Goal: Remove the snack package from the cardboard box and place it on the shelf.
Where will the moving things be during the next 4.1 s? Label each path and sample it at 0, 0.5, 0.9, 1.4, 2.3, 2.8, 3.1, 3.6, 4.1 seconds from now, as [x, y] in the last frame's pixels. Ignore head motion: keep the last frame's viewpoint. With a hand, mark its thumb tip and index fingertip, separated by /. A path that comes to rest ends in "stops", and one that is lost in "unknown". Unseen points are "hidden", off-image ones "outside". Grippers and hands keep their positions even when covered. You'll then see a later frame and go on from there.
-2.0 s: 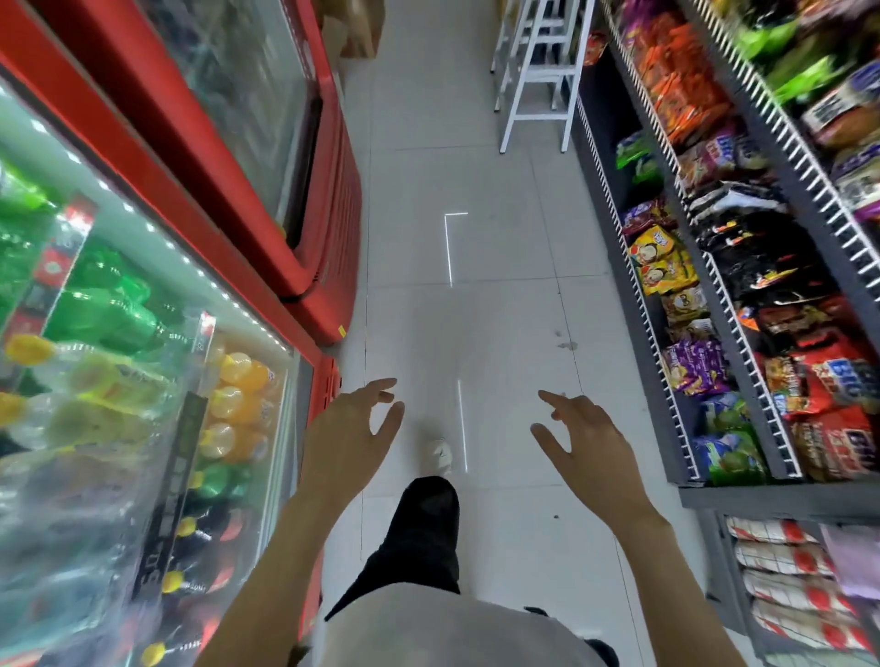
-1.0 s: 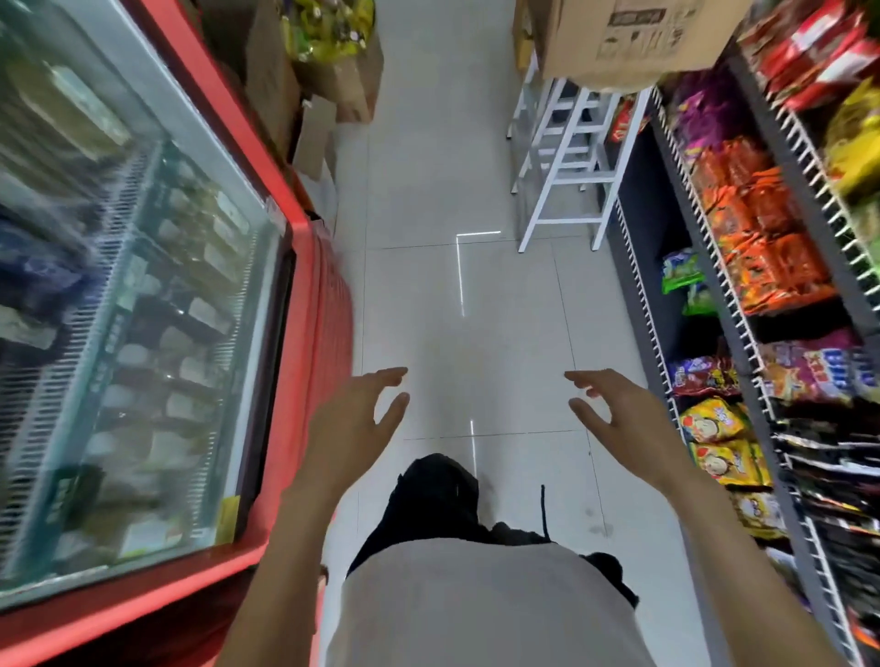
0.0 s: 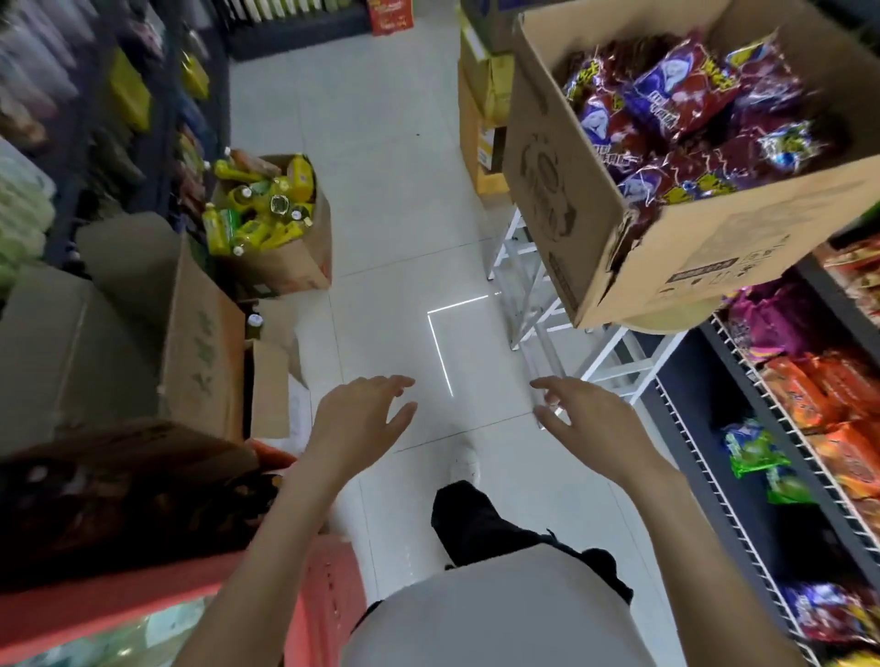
red and purple snack package: hidden hidden hidden [678, 45] [688, 80] [724, 1] outside outside outside
red and purple snack package: [681, 91] [681, 91] [681, 91] [681, 91] [693, 107] [663, 108] [695, 80] outside outside
left hand: [417, 394]/[416, 368] [463, 129]/[469, 128] [576, 14]/[588, 15] [669, 65]/[699, 44] [677, 85]/[719, 64] [725, 3]/outside outside outside outside
right hand: [537, 403]/[530, 380] [526, 155]/[523, 144] [617, 67]/[626, 57] [675, 82]/[729, 68] [706, 90]/[748, 113] [699, 76]/[751, 109] [727, 48]/[770, 85] outside outside

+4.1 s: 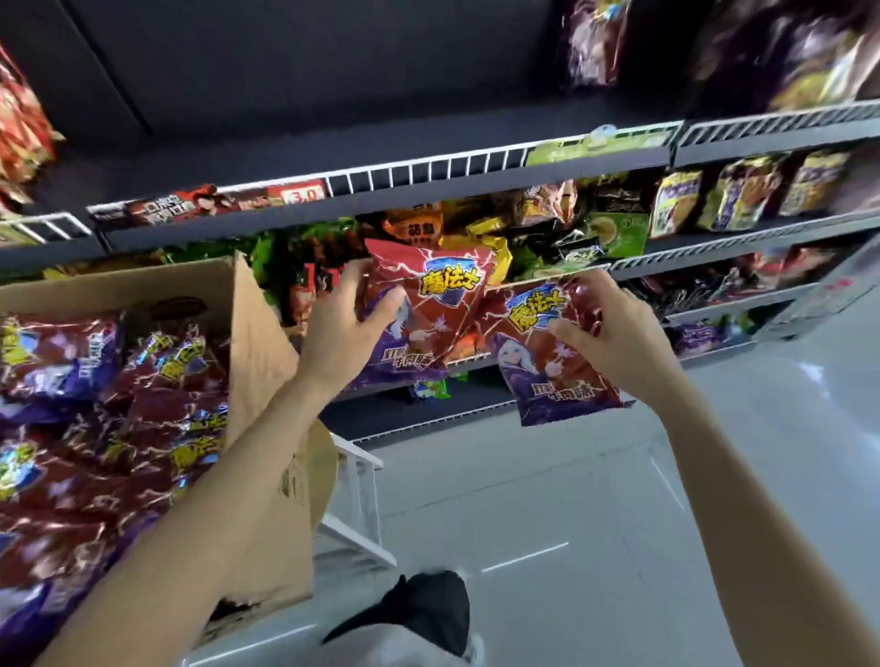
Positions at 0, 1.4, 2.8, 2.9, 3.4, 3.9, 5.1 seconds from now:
red and purple snack package: [424, 311] [613, 11] outside stops
red and purple snack package: [553, 351] [635, 58] [624, 37] stops
red and purple snack package: hidden hidden hidden hidden [176, 352] [84, 454] [173, 211]
red and purple snack package: hidden hidden hidden hidden hidden [144, 378] [335, 182]
left hand: [402, 288]/[392, 267] [590, 27]/[586, 19] [577, 64]/[571, 72] [543, 109]/[534, 117] [130, 391]/[129, 372] [83, 467]/[29, 419] [123, 194]/[80, 198]
right hand: [547, 319]/[570, 278] [669, 23]/[673, 1] [602, 60]/[593, 68] [559, 101]/[554, 105] [240, 296]/[226, 300] [175, 387]/[133, 355] [353, 180]/[362, 164]

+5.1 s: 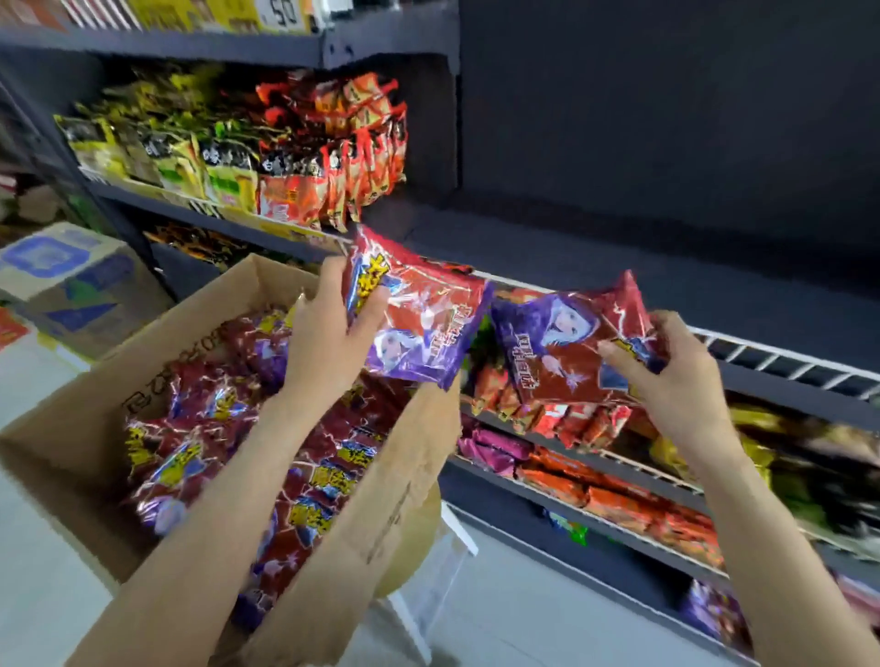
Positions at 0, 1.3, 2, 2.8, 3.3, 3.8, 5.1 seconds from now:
red and purple snack package: [415, 311] outside outside stops
red and purple snack package: [577, 344] outside outside stops
red and purple snack package: hidden hidden hidden [315, 333] [324, 338] [304, 334] outside
red and purple snack package: hidden hidden hidden [346, 383] [346, 385] [342, 371] outside
left hand: [388, 284]/[363, 270] outside outside [290, 356]/[289, 326] [321, 332]/[293, 298] [285, 325]/[275, 298] outside
right hand: [600, 340]/[622, 326] outside outside [356, 373]/[348, 348] [349, 380]/[360, 369] [355, 347]/[348, 339] outside

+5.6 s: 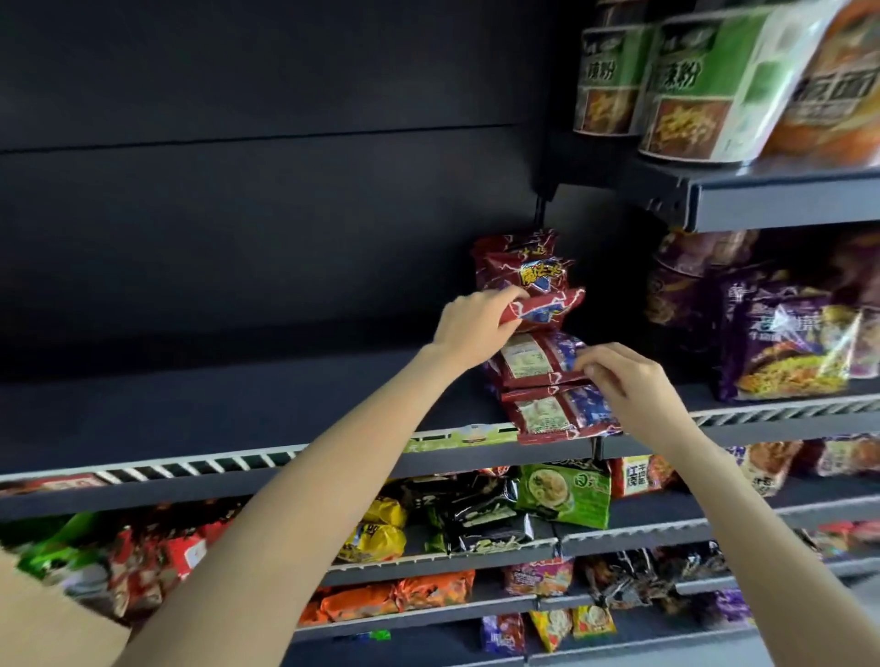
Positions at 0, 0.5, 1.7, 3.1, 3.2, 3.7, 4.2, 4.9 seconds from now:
red and purple snack package: [539, 308] [530, 325] hidden hidden hidden hidden [490, 319] [490, 319]
red and purple snack package: hidden hidden outside outside outside outside [207, 335] [420, 304]
red and purple snack package: hidden hidden outside outside outside [45, 388] [370, 303] [425, 251]
left hand: [520, 311]/[525, 285] [491, 321]/[498, 299] outside outside outside outside [202, 296]/[207, 302] [404, 290]/[396, 274]
right hand: [590, 367]/[575, 370] [576, 358]/[561, 349] outside outside outside [65, 366]/[65, 357] [382, 278]/[389, 262] [463, 284]/[442, 257]

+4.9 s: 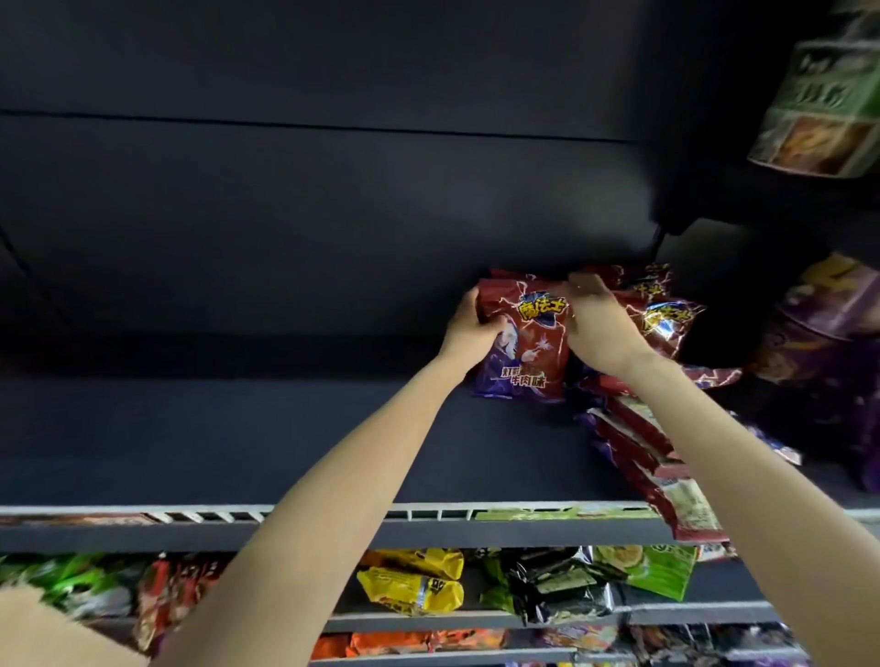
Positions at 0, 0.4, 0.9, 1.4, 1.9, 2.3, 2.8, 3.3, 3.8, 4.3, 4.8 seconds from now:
red and purple snack package: [524, 340] [535, 313] stops
red and purple snack package: outside outside outside outside outside outside outside [331, 418] [533, 406] [531, 377] [529, 345]
red and purple snack package: hidden hidden hidden outside outside outside [171, 467] [524, 363] [547, 320] [530, 305] [530, 305]
left hand: [500, 319]/[488, 296] [404, 376]/[415, 366] outside outside outside outside outside [304, 389]/[304, 366] [513, 372]/[512, 348] [506, 350]/[464, 310] [119, 616]/[111, 630]
right hand: [578, 322]/[552, 287] [455, 376]/[452, 356] [28, 626]/[20, 616] outside outside outside [125, 465]/[157, 461] [534, 336]/[543, 303] [577, 321]/[573, 302] [555, 394]/[543, 366] [229, 552]/[258, 555]

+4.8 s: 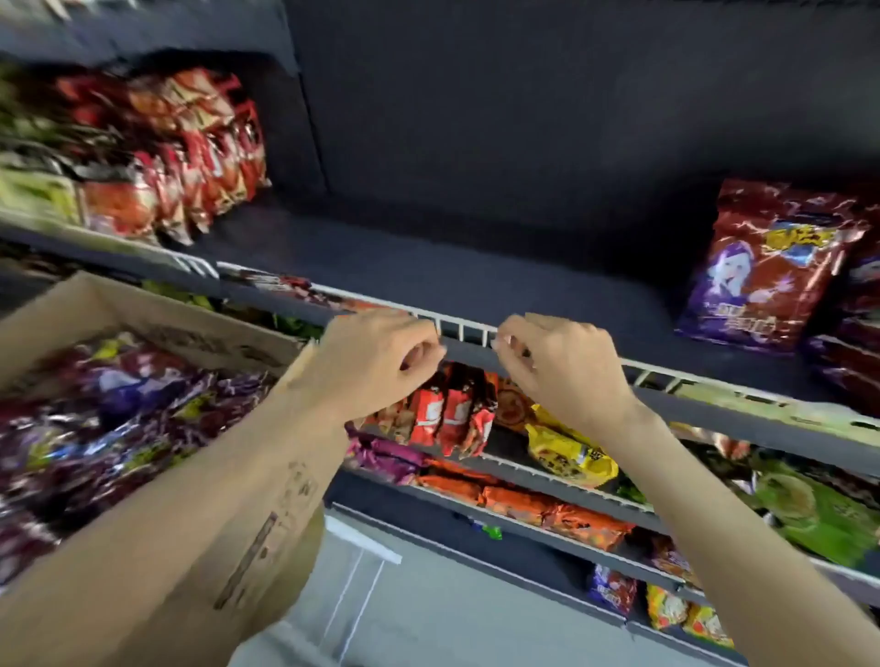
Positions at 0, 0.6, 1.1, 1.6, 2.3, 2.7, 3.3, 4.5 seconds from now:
red and purple snack package: hidden [138, 473] [157, 478] [66, 416] [319, 273] [613, 235] [771, 317] hidden
red and purple snack package: hidden [167, 409] [187, 419] [150, 343] [541, 270] [763, 298] [815, 235] hidden
left hand: [439, 345]/[428, 355] [92, 473]/[88, 447] [168, 489]/[155, 447] [58, 416]/[45, 399] [289, 238]/[291, 227] [587, 197]/[579, 185] [784, 259]/[779, 244] [179, 446]/[188, 444]
right hand: [503, 333]/[513, 347] [178, 404]/[165, 380] [200, 403]/[191, 392] [168, 314]/[178, 307] [596, 249]/[603, 206] [818, 263]/[815, 241] [879, 232]/[868, 219] [275, 383]/[268, 379]

